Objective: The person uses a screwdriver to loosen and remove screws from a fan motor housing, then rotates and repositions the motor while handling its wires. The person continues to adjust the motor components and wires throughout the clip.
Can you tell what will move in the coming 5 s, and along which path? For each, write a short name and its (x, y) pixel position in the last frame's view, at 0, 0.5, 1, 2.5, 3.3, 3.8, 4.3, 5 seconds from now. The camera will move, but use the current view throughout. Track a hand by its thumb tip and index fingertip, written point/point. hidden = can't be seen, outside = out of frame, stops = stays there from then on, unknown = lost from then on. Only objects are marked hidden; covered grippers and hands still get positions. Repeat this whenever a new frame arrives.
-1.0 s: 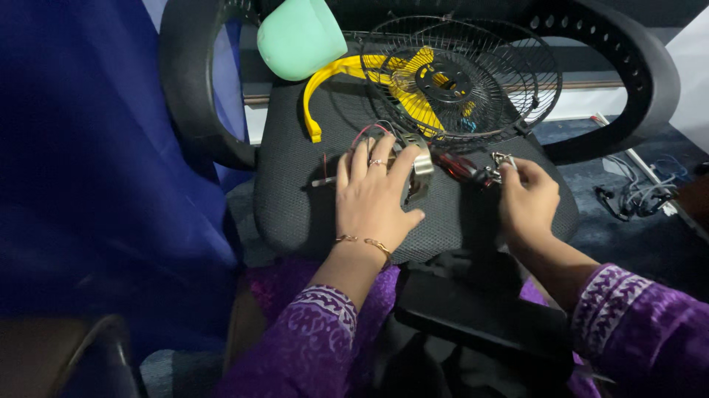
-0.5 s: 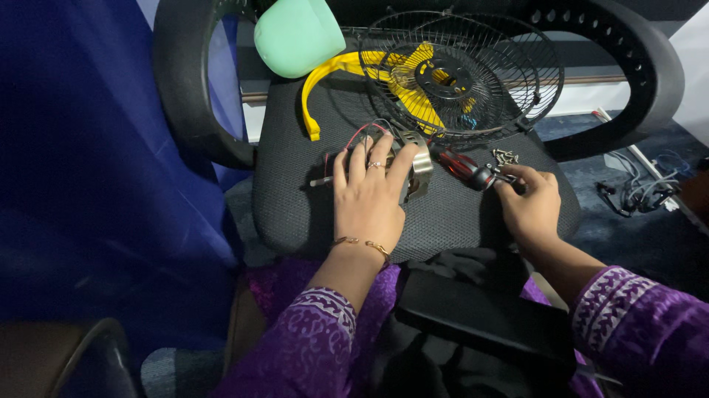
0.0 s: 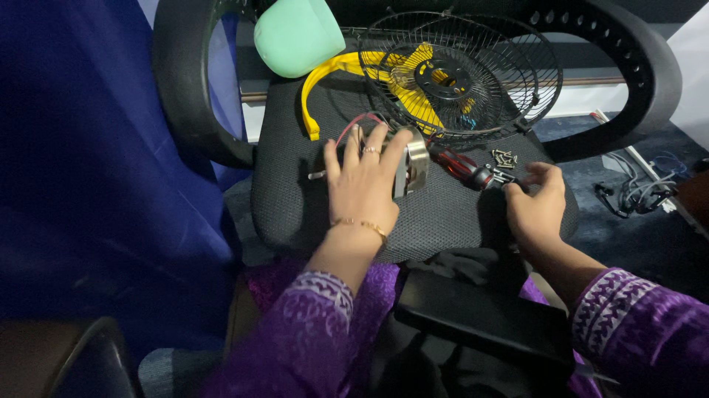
metal fan motor with wires: (405, 166) (394, 156) (405, 163) (399, 169) (399, 169) (403, 163) stops
left hand: (380, 191)/(406, 133) (394, 195)/(384, 123) (416, 197)/(393, 123) (397, 182)/(391, 126) (399, 185)/(391, 129) (422, 200)/(389, 132) (427, 189)/(392, 130) (425, 186)/(400, 181)
right hand: (511, 187)/(531, 168) (514, 166)/(532, 145) (433, 186)/(418, 144) (433, 172)/(417, 143) stops

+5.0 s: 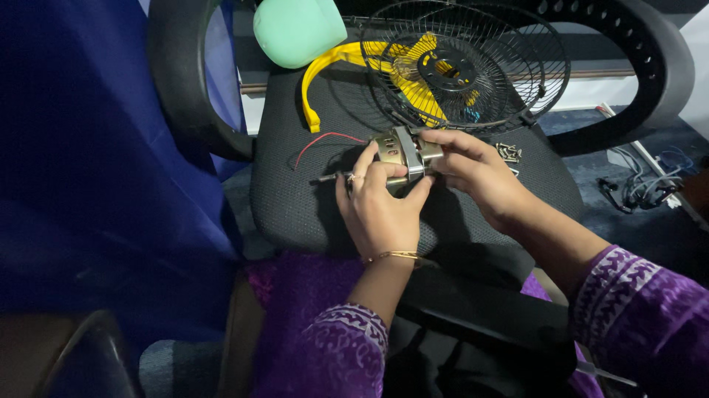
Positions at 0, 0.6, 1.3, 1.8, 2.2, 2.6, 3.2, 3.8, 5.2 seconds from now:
right hand: (439, 165)/(422, 137) (438, 169)/(423, 137) (439, 169)/(433, 142) (439, 168)/(439, 168) stops

